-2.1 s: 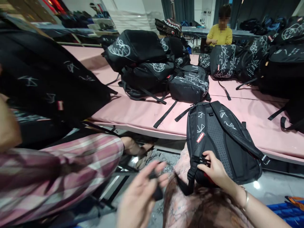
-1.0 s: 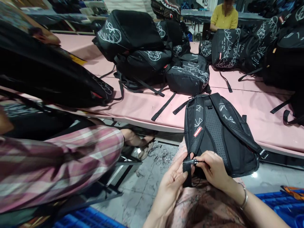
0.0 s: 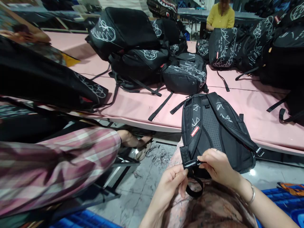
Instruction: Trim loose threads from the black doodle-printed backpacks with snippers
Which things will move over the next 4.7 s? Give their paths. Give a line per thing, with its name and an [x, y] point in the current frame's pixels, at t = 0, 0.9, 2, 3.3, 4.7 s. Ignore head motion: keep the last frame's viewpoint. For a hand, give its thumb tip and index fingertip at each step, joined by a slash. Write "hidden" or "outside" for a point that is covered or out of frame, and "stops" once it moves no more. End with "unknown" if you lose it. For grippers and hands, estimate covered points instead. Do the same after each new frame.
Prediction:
black doodle-printed backpack: [216, 135] [214, 137] [213, 132] [208, 134] [200, 134]
black thread snippers with red ribbon: [196, 163] [211, 139] [208, 135] [206, 127] [194, 119]
left hand: [190, 170]/[186, 184] [195, 132]/[194, 129] [205, 132]/[201, 128] [197, 134]/[198, 129] [181, 135]/[185, 132]
right hand: [202, 163]/[198, 163] [209, 137]/[210, 139] [207, 136]/[206, 135] [205, 128]/[205, 129] [195, 121]/[195, 120]

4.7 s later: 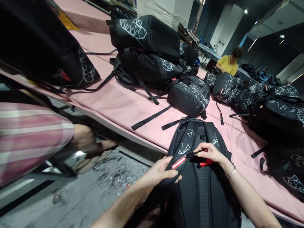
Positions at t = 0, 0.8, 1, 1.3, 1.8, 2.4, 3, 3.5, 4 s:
black doodle-printed backpack: [202, 177] [198, 173] [197, 173] [196, 173] [196, 174] [198, 177] [198, 178] stops
black thread snippers with red ribbon: [196, 153] [192, 151] [192, 151] [191, 152] [192, 151] [192, 154] [194, 154] [190, 157] [194, 156]
left hand: [180, 175]/[182, 167] [179, 172]/[181, 166] [179, 173]/[181, 167] [180, 173]/[181, 167] [181, 172]/[181, 166] [182, 173]/[183, 168] [183, 174]/[184, 167] [184, 174]/[186, 165] [184, 163]/[186, 158]
right hand: [197, 156]/[196, 154] [193, 155]/[192, 152] [192, 155]/[191, 152] [191, 156]/[190, 153] [192, 155]/[192, 152] [192, 157]/[192, 155] [196, 157]/[195, 154] [192, 161]/[191, 158] [190, 159]/[192, 164]

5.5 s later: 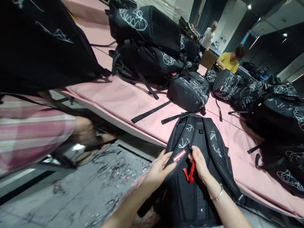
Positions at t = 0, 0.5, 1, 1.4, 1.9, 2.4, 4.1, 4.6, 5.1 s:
black doodle-printed backpack: [199, 171] [199, 168] [198, 163] [197, 165] [198, 169] [201, 170] [197, 169] [206, 179] [211, 180]
black thread snippers with red ribbon: [190, 150] [192, 147] [189, 145] [184, 148] [187, 152] [198, 163] [243, 194] [230, 225] [217, 224]
left hand: [177, 163]/[177, 154] [175, 157]/[180, 150] [175, 156]/[182, 150] [177, 160]/[183, 151] [181, 166]/[184, 151] [190, 165]/[189, 149] unknown
right hand: [194, 149]/[190, 151] [194, 146]/[191, 144] [190, 146]/[188, 144] [186, 151]/[182, 150] [189, 155]/[186, 154] [204, 170]/[201, 164] [239, 198]/[237, 187] [220, 222]/[219, 214] [213, 225]/[211, 216]

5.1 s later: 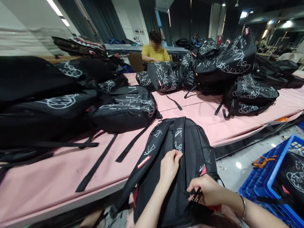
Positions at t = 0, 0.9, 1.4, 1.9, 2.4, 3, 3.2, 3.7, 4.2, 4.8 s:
black doodle-printed backpack: [176, 171] [176, 170] [173, 171] [170, 177] [169, 178] [169, 178] [170, 178] [170, 177] [166, 177] [168, 174]
black thread snippers with red ribbon: [196, 195] [199, 150] [207, 182] [202, 173] [200, 173] [199, 179] [200, 175] [200, 176] [211, 172] [194, 192]
left hand: [181, 154]/[181, 157] [174, 156]/[176, 166] [191, 189]/[189, 177] [192, 193]/[187, 183] [185, 188]/[187, 187] [188, 186]/[190, 188] [189, 186]/[190, 188] [191, 185]/[190, 186] [175, 179]/[181, 185] [183, 174]/[179, 175]
right hand: [192, 200]/[188, 196] [200, 152]/[200, 152] [203, 192]/[200, 187] [195, 187]/[194, 181] [203, 179]/[199, 174] [205, 177]/[203, 174] [205, 174]/[205, 172] [202, 176]/[203, 171] [208, 180]/[203, 165] [197, 180]/[199, 188]

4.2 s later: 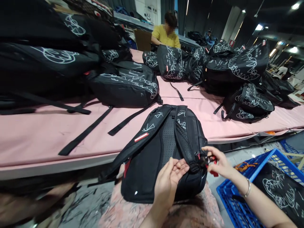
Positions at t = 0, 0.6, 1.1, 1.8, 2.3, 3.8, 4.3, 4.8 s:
black doodle-printed backpack: [166, 155] [167, 154] [165, 154] [164, 156] [164, 156] [172, 152] [164, 157] [166, 157]
black thread snippers with red ribbon: [208, 159] [187, 175] [196, 160] [189, 153] [187, 154] [208, 147] [206, 153] [171, 167]
left hand: [176, 157]/[179, 164] [181, 156]/[176, 157] [175, 153]/[175, 150] [177, 153]/[176, 153] [178, 154]/[176, 153] unknown
right hand: [204, 165]/[201, 152] [192, 165]/[192, 173] [196, 164]/[195, 159] [192, 154]/[192, 152] [191, 154]/[192, 153] [201, 152]/[201, 153] [204, 159]/[201, 150] [173, 172]/[171, 167]

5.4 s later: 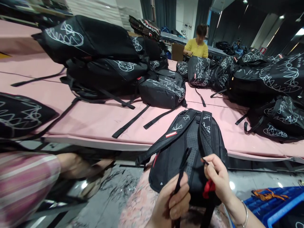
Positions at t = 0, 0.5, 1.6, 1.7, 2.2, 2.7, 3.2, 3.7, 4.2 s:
black doodle-printed backpack: [188, 156] [189, 157] [190, 157] [190, 158] [188, 162] [196, 132] [191, 117] [202, 115] [204, 114]
black thread snippers with red ribbon: [205, 162] [196, 155] [193, 171] [194, 174] [238, 142] [242, 141] [199, 151] [211, 125] [216, 113]
left hand: [183, 177]/[183, 191] [181, 178]/[183, 189] [181, 180]/[183, 174] [181, 180]/[185, 176] [149, 135]/[151, 134] [163, 128]/[160, 121] [173, 109]/[176, 90] [205, 94]/[207, 92] [191, 86]/[191, 93]
right hand: [204, 166]/[201, 163] [193, 160]/[192, 162] [197, 178]/[193, 171] [199, 181]/[194, 176] [233, 143]/[230, 147] [238, 143]/[234, 137] [197, 153]/[199, 141] [207, 125]/[207, 119] [215, 115]/[215, 108]

